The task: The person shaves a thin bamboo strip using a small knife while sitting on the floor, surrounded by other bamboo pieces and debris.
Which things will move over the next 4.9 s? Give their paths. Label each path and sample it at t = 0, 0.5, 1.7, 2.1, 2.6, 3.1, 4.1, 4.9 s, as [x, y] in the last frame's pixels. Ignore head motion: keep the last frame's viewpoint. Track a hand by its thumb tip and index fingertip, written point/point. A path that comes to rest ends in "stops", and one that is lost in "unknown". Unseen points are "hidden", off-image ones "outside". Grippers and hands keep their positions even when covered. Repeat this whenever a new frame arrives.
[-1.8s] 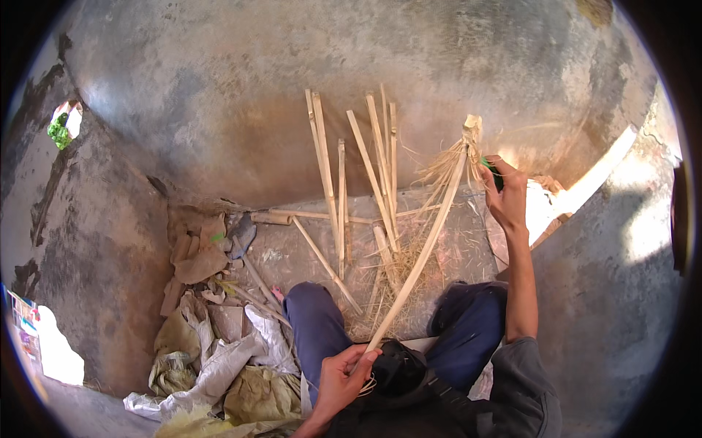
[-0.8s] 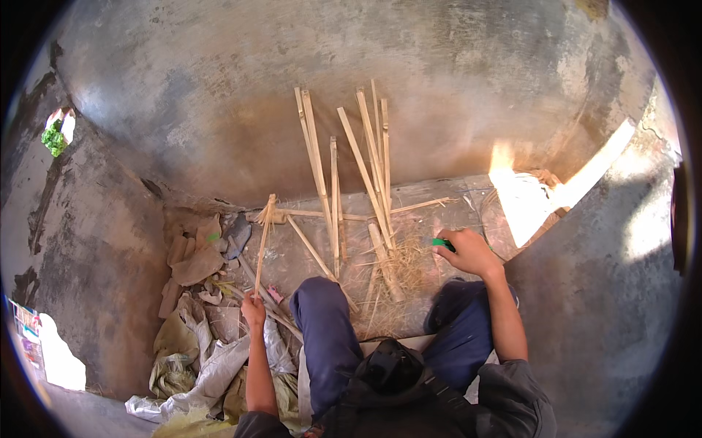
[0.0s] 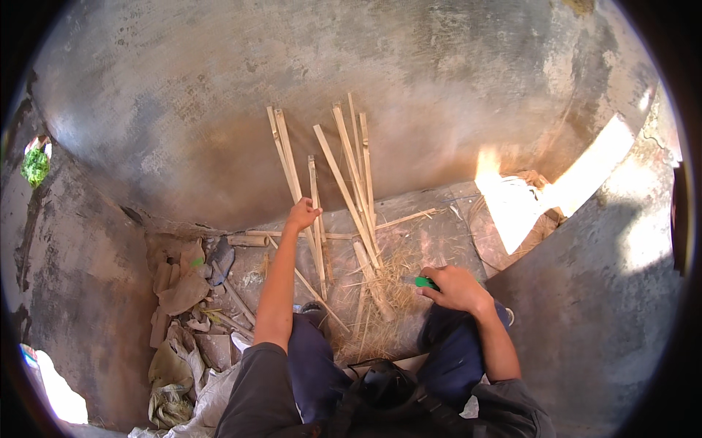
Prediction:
green utility knife: [424, 283] [423, 287] [422, 290] [421, 290] [423, 291] [424, 284] [476, 237] [495, 229]
long flat bamboo strip: [352, 166] [352, 166] [352, 166] [350, 165] [346, 152] [324, 106] [306, 317] [317, 312]
left hand: [322, 211]/[310, 202] [374, 186]/[361, 171] [356, 179]/[342, 171] [353, 178]/[345, 171] [345, 162]/[341, 160] [328, 120]/[326, 117] [207, 346]/[206, 333] [281, 395]/[262, 373]
right hand: [419, 291]/[423, 278] [419, 294]/[424, 284] [419, 299]/[424, 288] [420, 299]/[424, 289] [420, 300]/[424, 289] [421, 292]/[424, 281] [461, 224]/[443, 221] [482, 216]/[468, 221]

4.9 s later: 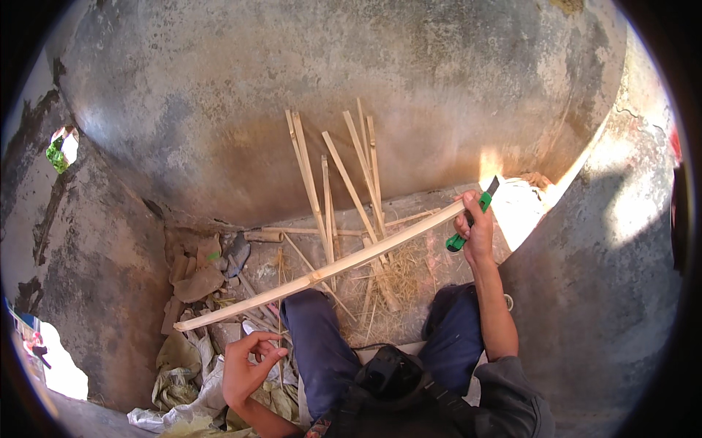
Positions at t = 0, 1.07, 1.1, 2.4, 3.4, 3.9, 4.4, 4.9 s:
green utility knife: [482, 205] [448, 194] [450, 192] [443, 211] [374, 287] [385, 270] [418, 201] [391, 254]
long flat bamboo strip: [324, 273] [353, 309] [356, 307] [348, 301] [355, 290] [352, 299] [352, 310] [341, 313]
left hand: [286, 354]/[270, 334] [342, 338]/[343, 339] [343, 338]/[343, 339] [336, 323]/[345, 330] [355, 305]/[351, 304] [351, 312]/[348, 322] [346, 330]/[345, 341] [349, 323]/[342, 330]
right hand: [468, 193]/[457, 199] [427, 203]/[429, 206] [430, 198]/[431, 201] [416, 215]/[419, 217] [366, 297]/[375, 282] [380, 278]/[389, 264] [413, 205]/[419, 198] [390, 259]/[395, 247]

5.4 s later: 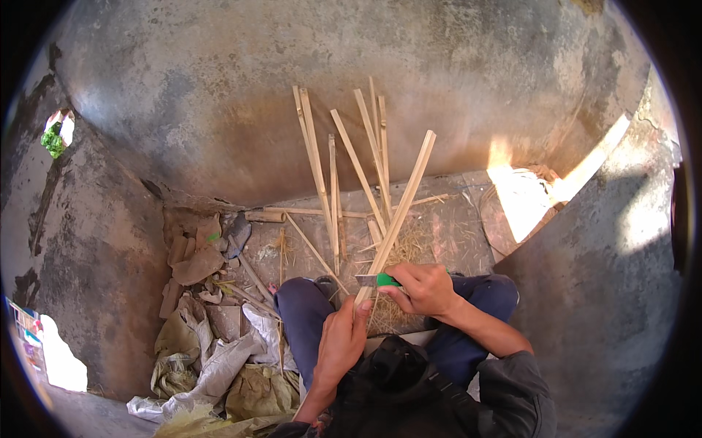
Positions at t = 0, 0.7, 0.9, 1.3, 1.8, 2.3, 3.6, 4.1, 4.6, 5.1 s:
green utility knife: [386, 280] [452, 196] [483, 174] [397, 269] [389, 284] [440, 213] [412, 269] [394, 288] [406, 280] [395, 287]
long flat bamboo strip: [365, 291] [368, 317] [363, 326] [355, 302] [368, 299] [365, 311] [364, 295] [373, 292] [376, 297] [375, 291]
left hand: [367, 301]/[362, 310] [362, 331]/[358, 343] [356, 338]/[353, 353] [354, 313]/[353, 326] [368, 308]/[360, 316] [359, 325]/[353, 335] [363, 310]/[370, 307] [367, 306]/[369, 309] [371, 313]/[372, 312] [372, 309]/[371, 304]
right hand: [381, 290]/[389, 275] [446, 200]/[452, 196] [471, 176]/[473, 178] [396, 274]/[403, 262] [383, 294]/[392, 280] [437, 216]/[444, 208] [403, 278]/[408, 265] [388, 294]/[398, 278] [400, 285]/[409, 272] [386, 297]/[398, 280]

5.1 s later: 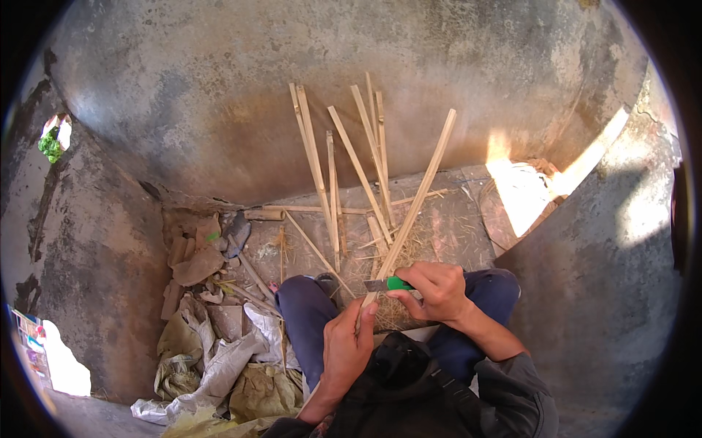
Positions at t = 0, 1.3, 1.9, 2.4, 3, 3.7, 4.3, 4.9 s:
green utility knife: [396, 284] [456, 185] [417, 257] [400, 278] [441, 221] [411, 268] [409, 272] [447, 212]
long flat bamboo strip: [376, 288] [365, 315] [365, 297] [377, 294] [372, 307] [375, 299] [380, 298] [373, 310]
left hand: [373, 306]/[372, 301] [357, 334]/[360, 338] [362, 310]/[368, 310] [374, 308]/[375, 306] [364, 325]/[368, 327] [366, 311]/[375, 302] [370, 314]/[374, 301] [362, 328]/[368, 317]
right hand: [387, 293]/[399, 276] [450, 187]/[455, 182] [412, 262]/[421, 251] [391, 287]/[402, 274] [437, 218]/[445, 211] [404, 277]/[412, 262] [399, 281]/[412, 266] [436, 218]/[445, 210]

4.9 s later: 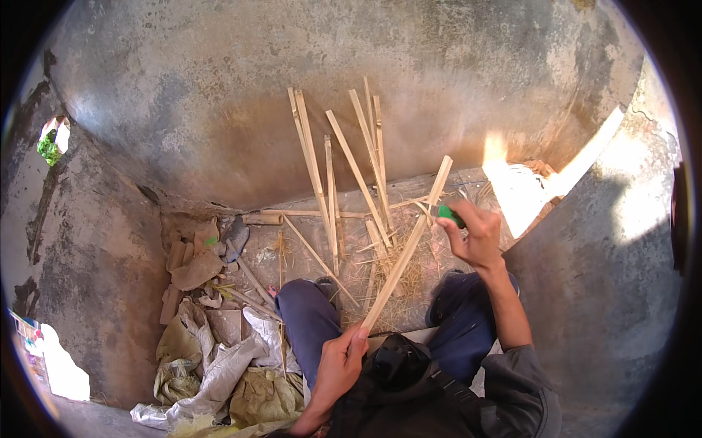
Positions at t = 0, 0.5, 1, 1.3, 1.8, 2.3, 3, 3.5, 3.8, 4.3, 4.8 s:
green utility knife: [446, 214] [502, 161] [459, 203] [467, 205] [448, 229] [398, 288] [466, 196] [399, 282] [400, 283] [429, 232] [433, 251]
long flat bamboo strip: [374, 312] [366, 328] [378, 302] [382, 305] [371, 307] [378, 302] [375, 317] [372, 303] [374, 300] [367, 309] [366, 308]
left hand: [363, 330]/[369, 319] [353, 343]/[367, 338] [355, 322]/[374, 324] [361, 317]/[370, 305] [382, 305]/[392, 306] [386, 299]/[378, 312] [377, 315]/[381, 316] [377, 301]/[377, 302] [378, 299]/[380, 298] [368, 308]/[375, 306] [376, 308]/[370, 296]
right hand: [435, 220]/[444, 211] [499, 157]/[497, 168] [439, 204]/[435, 209] [438, 210]/[437, 215] [433, 239]/[436, 232] [392, 298]/[400, 281] [455, 207]/[460, 200] [393, 291]/[400, 275] [392, 292]/[400, 278] [426, 235]/[434, 226] [426, 256]/[433, 247]

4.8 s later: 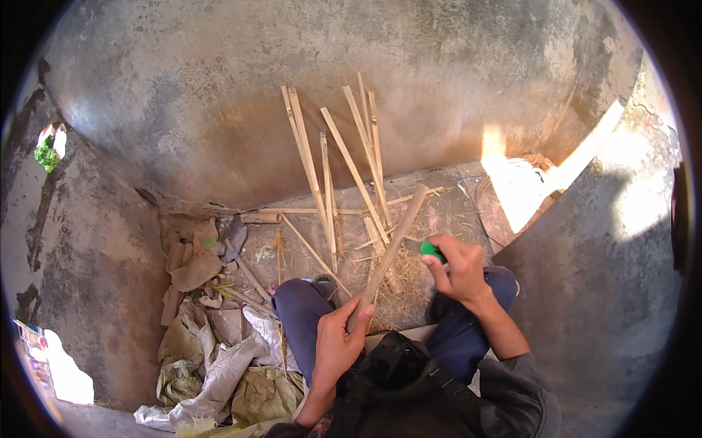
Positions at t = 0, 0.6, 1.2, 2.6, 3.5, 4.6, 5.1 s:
green utility knife: [429, 250] [393, 291] [464, 199] [477, 195] [399, 279] [391, 294] [394, 290]
long flat bamboo strip: [362, 308] [366, 301] [368, 321] [368, 323] [369, 305] stops
left hand: [371, 308]/[366, 296] [377, 302]/[369, 303] [377, 320]/[370, 309] [374, 323]/[378, 314] [374, 304]/[375, 297] [373, 306]/[371, 315] [370, 308]/[381, 304]
right hand: [421, 255]/[428, 245] [385, 301]/[393, 286] [455, 209]/[460, 204] [467, 202]/[469, 200] [390, 288]/[401, 274] [383, 303]/[392, 288] [388, 298]/[398, 281]

